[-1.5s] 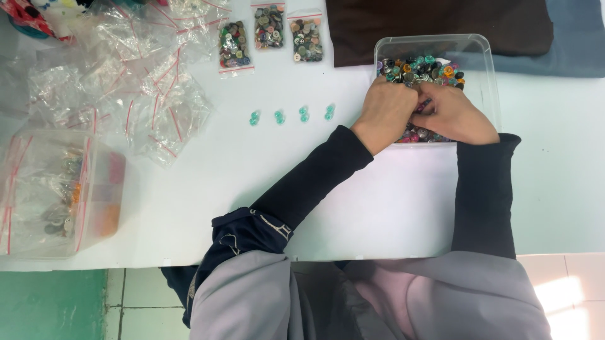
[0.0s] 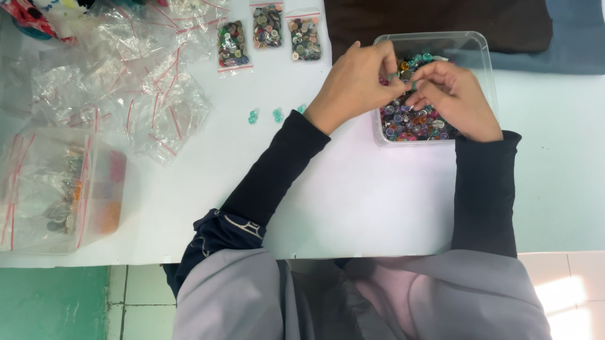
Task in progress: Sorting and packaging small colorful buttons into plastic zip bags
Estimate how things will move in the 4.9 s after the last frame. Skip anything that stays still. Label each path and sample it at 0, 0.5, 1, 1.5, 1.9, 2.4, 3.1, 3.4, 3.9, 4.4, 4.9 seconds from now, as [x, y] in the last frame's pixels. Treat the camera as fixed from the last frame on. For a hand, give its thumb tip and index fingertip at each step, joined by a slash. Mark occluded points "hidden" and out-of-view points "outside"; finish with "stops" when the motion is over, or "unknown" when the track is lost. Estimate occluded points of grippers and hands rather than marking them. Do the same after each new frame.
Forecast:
small clear zip bag with red seal: hidden hidden hidden hidden [180, 117] [177, 113] [234, 115] [255, 116] [244, 111] [229, 104] [237, 119]
translucent teal button: [392, 77] [244, 100] [224, 124] [233, 122] [227, 127] [223, 130] [216, 135] [214, 136] [214, 136] [214, 136] hidden
translucent teal button: [414, 85] [318, 132] [227, 128] [222, 122] [218, 126] [216, 127] [214, 130] [213, 131] [213, 131] [213, 131] hidden
left hand: [398, 79]/[388, 77] [250, 104]/[246, 98] [234, 126]/[222, 122] [236, 127]/[229, 116] [225, 132]/[214, 118] [187, 126]/[177, 114] [247, 143]/[253, 138] [225, 134]/[206, 114] [228, 125]/[217, 116] [226, 125]/[215, 117] [254, 140]/[243, 111]
right hand: [419, 85]/[411, 86] [324, 130]/[324, 126] [238, 125]/[225, 118] [237, 120]/[221, 105] [233, 117]/[218, 106] [224, 118]/[213, 108] [265, 111]/[258, 109] [277, 104]/[272, 107] [265, 105]/[266, 91] [258, 114]/[251, 116] [258, 114]/[250, 119]

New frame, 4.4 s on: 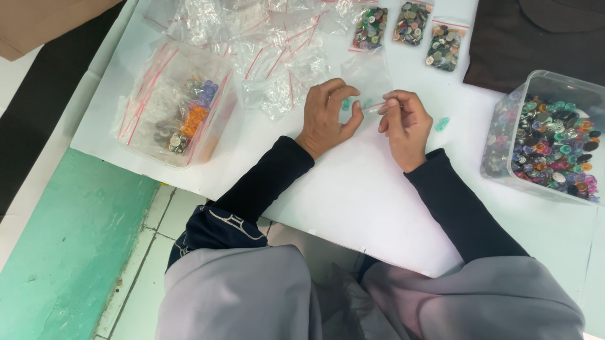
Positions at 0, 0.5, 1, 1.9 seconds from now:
small clear zip bag with red seal: [368, 81] [369, 98] [372, 108] [357, 128]
left hand: [358, 101]/[357, 89] [375, 124]/[383, 92] [363, 109]/[357, 105] [357, 103]/[363, 106]
right hand: [393, 101]/[384, 100] [395, 100]/[383, 103] [380, 107]/[378, 99] [377, 108]/[375, 108]

